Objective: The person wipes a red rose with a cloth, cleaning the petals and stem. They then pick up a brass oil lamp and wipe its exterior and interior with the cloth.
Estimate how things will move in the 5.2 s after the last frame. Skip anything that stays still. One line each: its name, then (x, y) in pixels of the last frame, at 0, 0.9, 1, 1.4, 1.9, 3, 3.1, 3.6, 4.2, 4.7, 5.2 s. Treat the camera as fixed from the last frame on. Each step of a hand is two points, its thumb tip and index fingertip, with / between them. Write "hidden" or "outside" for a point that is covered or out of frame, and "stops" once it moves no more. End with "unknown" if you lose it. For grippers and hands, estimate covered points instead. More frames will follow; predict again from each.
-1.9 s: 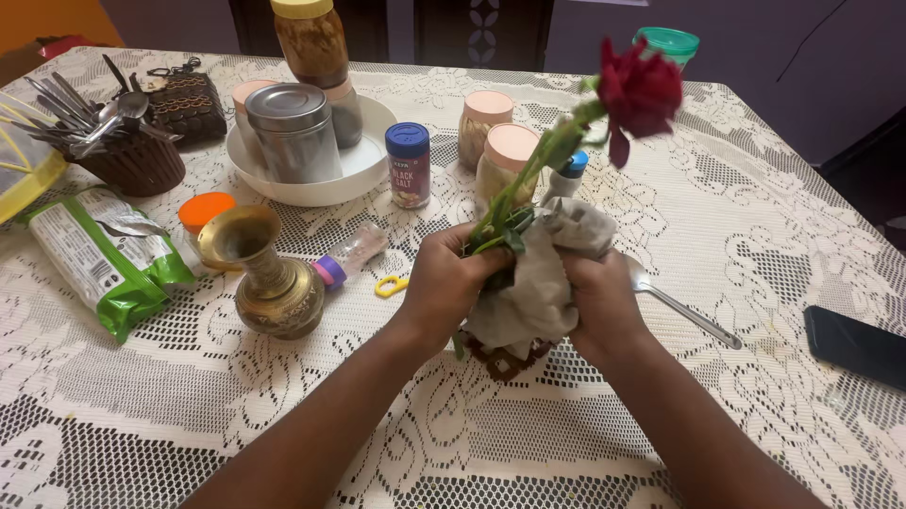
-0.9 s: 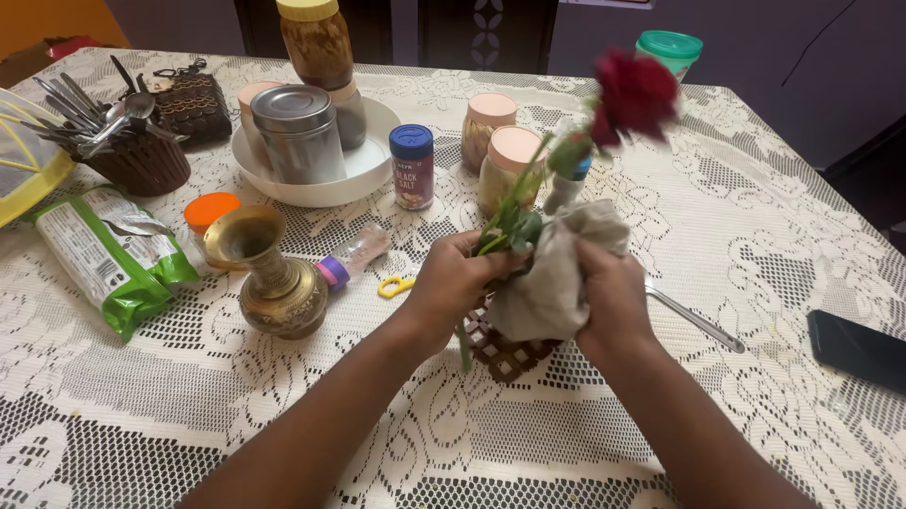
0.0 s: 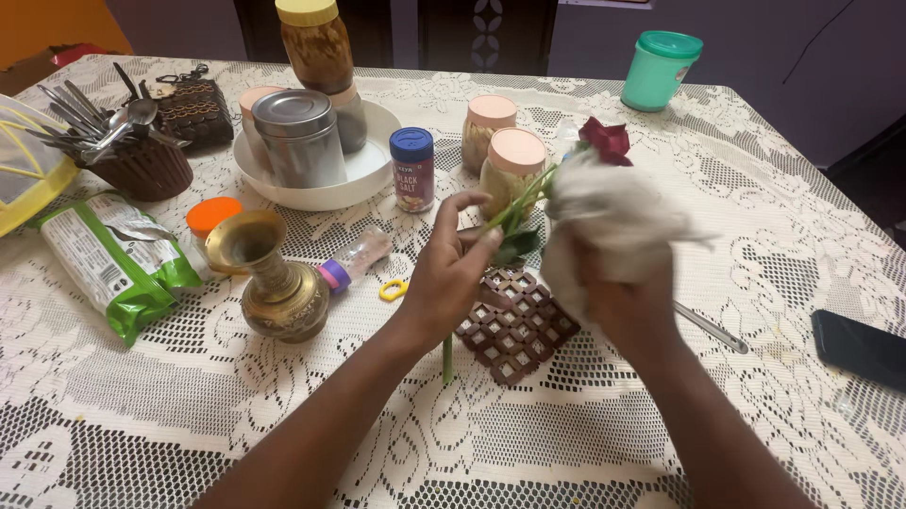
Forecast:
red rose with stem: (524, 205) (534, 203) (534, 197) (510, 172) (496, 167) (535, 188) (538, 188) (544, 180) (545, 151) (560, 174) (589, 184)
beige cloth: (609, 226) (563, 254) (569, 257) (572, 257) (555, 271) (583, 265) (587, 262) (595, 257) (622, 241) (572, 288) (596, 279)
left hand: (492, 234)/(487, 201) (492, 231)/(492, 199) (493, 229)/(496, 203) (475, 221)/(489, 209) (472, 215)/(487, 205) (512, 287)/(500, 191) (514, 286)/(501, 186) (504, 262)/(492, 208) (494, 241)/(460, 233) (504, 256)/(477, 244) (496, 274)/(468, 285)
right hand: (590, 242)/(590, 223) (535, 242)/(534, 238) (564, 225)/(553, 219) (571, 216)/(558, 219) (568, 224)/(537, 225) (578, 226)/(577, 215) (578, 222)/(581, 215) (587, 223)/(586, 208) (618, 201)/(620, 196) (531, 292)/(531, 276) (535, 272)/(529, 250)

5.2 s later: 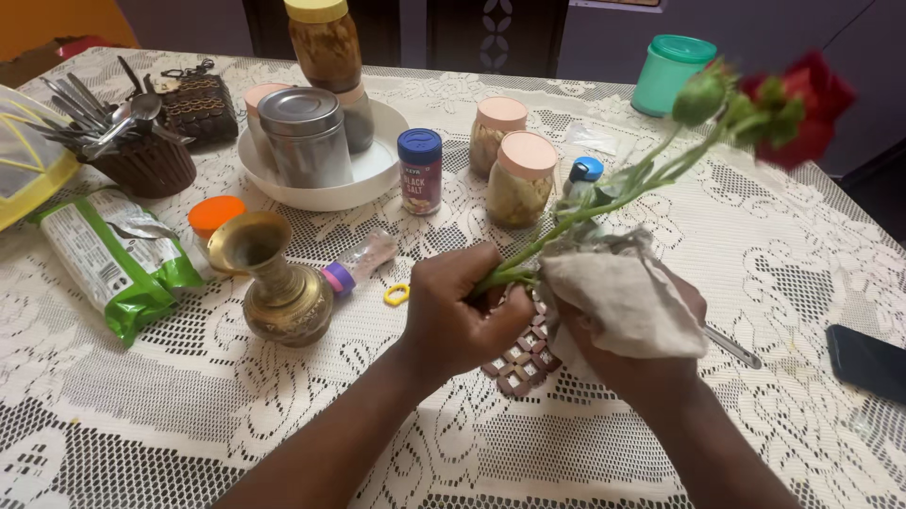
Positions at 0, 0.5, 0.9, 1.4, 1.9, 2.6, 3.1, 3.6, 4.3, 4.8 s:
red rose with stem: (616, 198) (643, 197) (649, 205) (611, 203) (559, 173) (488, 170) (510, 157) (499, 141) (517, 151) (487, 165)
beige cloth: (620, 297) (649, 331) (662, 333) (621, 298) (650, 278) (550, 302) (518, 245) (556, 231) (503, 274) (515, 283)
left hand: (514, 288)/(484, 299) (493, 302)/(481, 311) (495, 297)/(476, 304) (504, 274)/(477, 280) (482, 239)/(474, 242) (441, 227)/(446, 254) (447, 231)/(453, 261) (429, 228)/(444, 258) (446, 220)/(470, 248) (442, 221)/(448, 227)
right hand: (555, 287)/(550, 264) (579, 292)/(576, 283) (576, 306)/(590, 269) (573, 276)/(599, 235) (675, 223)/(682, 225) (524, 291)/(509, 279) (533, 184)/(530, 182) (586, 152)/(568, 151) (515, 216)/(516, 206) (503, 219)/(504, 210)

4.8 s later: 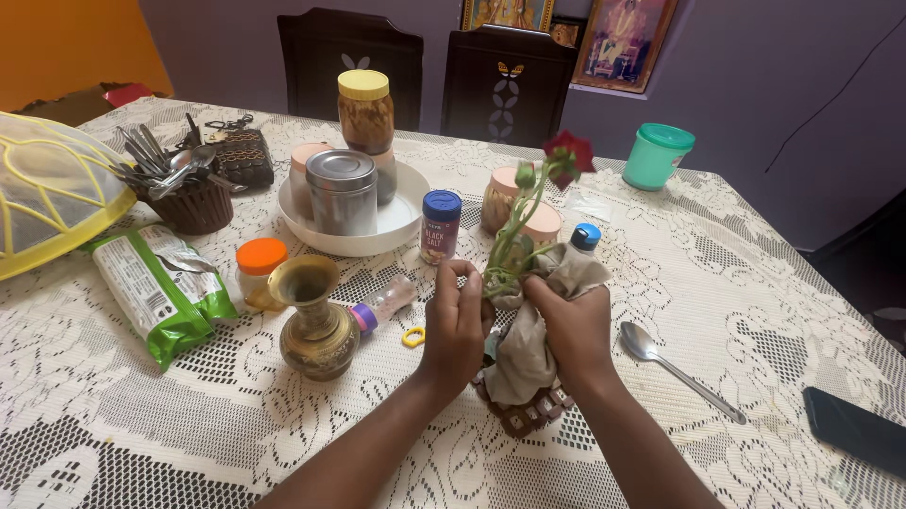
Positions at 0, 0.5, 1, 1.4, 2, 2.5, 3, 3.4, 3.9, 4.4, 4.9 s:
red rose with stem: (515, 233) (515, 244) (495, 231) (543, 254) (557, 246) (537, 240) (506, 226) (506, 246) (521, 259) (533, 258) (531, 229)
beige cloth: (535, 332) (561, 287) (567, 342) (601, 262) (545, 316) (550, 318) (531, 285) (554, 356) (622, 362) (629, 398) (599, 412)
left hand: (476, 276)/(479, 281) (485, 283)/(482, 287) (461, 271)/(465, 278) (506, 291)/(501, 290) (523, 322)/(508, 281) (487, 290)/(489, 275) (475, 264)/(492, 257) (499, 260)/(524, 275) (538, 282)/(540, 275) (544, 288)/(550, 275) (545, 305)/(530, 246)
right hand: (527, 278)/(527, 271) (561, 262)/(556, 257) (573, 281)/(560, 306) (567, 278)/(590, 265) (544, 317)/(536, 295) (559, 307)/(533, 273) (493, 355)/(497, 305) (574, 339)/(584, 315) (622, 366)/(637, 337) (664, 381)/(645, 358) (602, 376)/(605, 359)

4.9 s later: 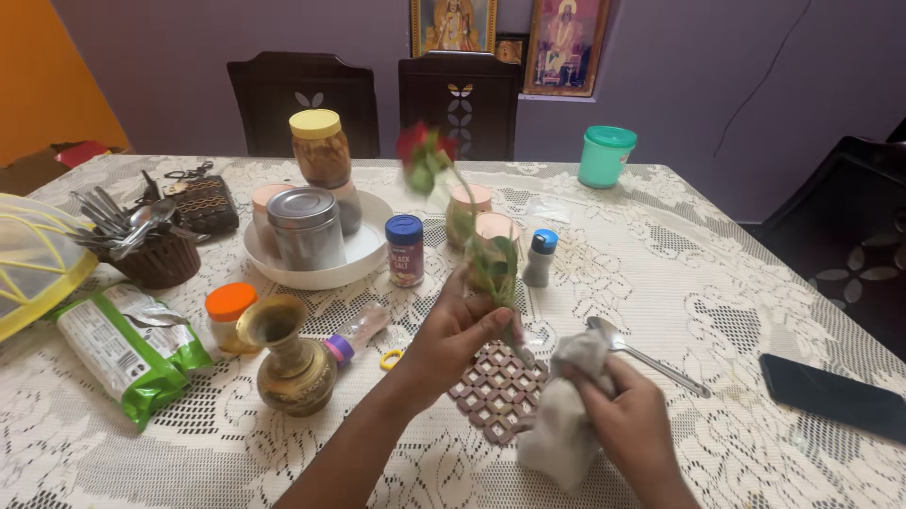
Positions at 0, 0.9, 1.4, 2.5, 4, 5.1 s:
red rose with stem: (478, 247) (518, 329) (613, 345) stops
beige cloth: (566, 410) (552, 421) (500, 346) (501, 409) (493, 366) (541, 380)
brass vase-shaped oil lamp: (292, 361) (292, 361) (292, 361) (464, 409) (444, 385) (418, 343)
left hand: (500, 315)/(483, 262) (458, 357)/(466, 328) (429, 358)/(399, 314) (521, 440)/(500, 376) (458, 405)/(434, 391) (455, 325)/(440, 327)
right hand: (564, 376)/(568, 359) (557, 380)/(557, 382) (534, 296)/(518, 276) (522, 442)/(481, 435) (499, 411)/(447, 400) (568, 331)/(531, 263)

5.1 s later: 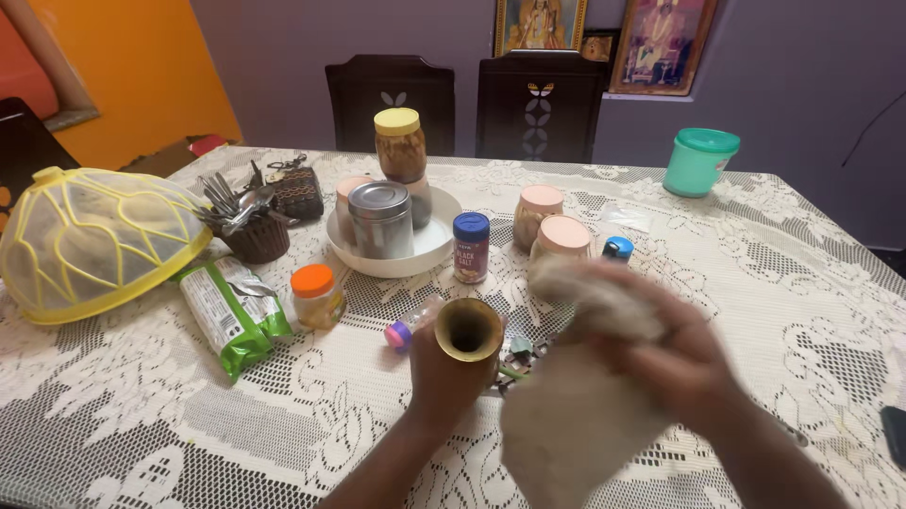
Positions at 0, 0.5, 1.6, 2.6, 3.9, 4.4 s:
beige cloth: (583, 389) (538, 428) (510, 436) (487, 350) (506, 447) (612, 425)
brass vase-shaped oil lamp: (467, 339) (475, 359) (478, 360) (463, 368) (481, 360) (486, 366)
left hand: (504, 326)/(489, 326) (516, 384)/(513, 342) (506, 363)/(491, 339) (503, 387)/(485, 374) (517, 370)/(473, 291) (526, 371)/(494, 326)
right hand: (616, 342)/(581, 269) (504, 399)/(484, 381) (504, 391)/(483, 345) (520, 421)/(497, 389) (545, 401)/(519, 368) (659, 387)/(632, 324)

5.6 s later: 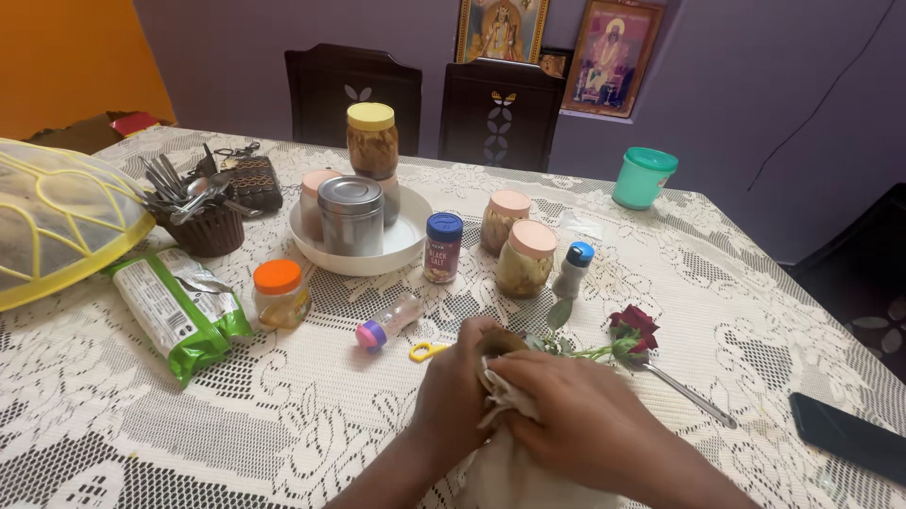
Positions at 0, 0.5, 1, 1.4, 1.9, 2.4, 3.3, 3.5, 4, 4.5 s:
beige cloth: (512, 452) (578, 468) (535, 482) (552, 447) (567, 465) (595, 444) (513, 456) (446, 446) (524, 468) (499, 470)
brass vase-shaped oil lamp: (490, 353) (493, 366) (487, 395) (489, 409) (497, 409) (500, 390) (481, 347) (487, 348) (468, 360) (444, 398)
left hand: (530, 386)/(496, 330) (510, 395)/(506, 359) (521, 393)/(504, 373) (528, 438)/(508, 402) (527, 432)/(506, 407) (521, 419)/(519, 388) (502, 358)/(482, 347) (499, 361)/(483, 340) (494, 368)/(476, 330) (446, 404)/(459, 363)
right hand: (515, 420)/(495, 384) (524, 416)/(529, 413) (544, 436)/(499, 416) (536, 440)/(529, 417) (545, 417)/(539, 388) (613, 415)/(579, 384) (502, 401)/(484, 365) (434, 435)/(428, 418) (530, 368)/(523, 321) (499, 401)/(474, 370)

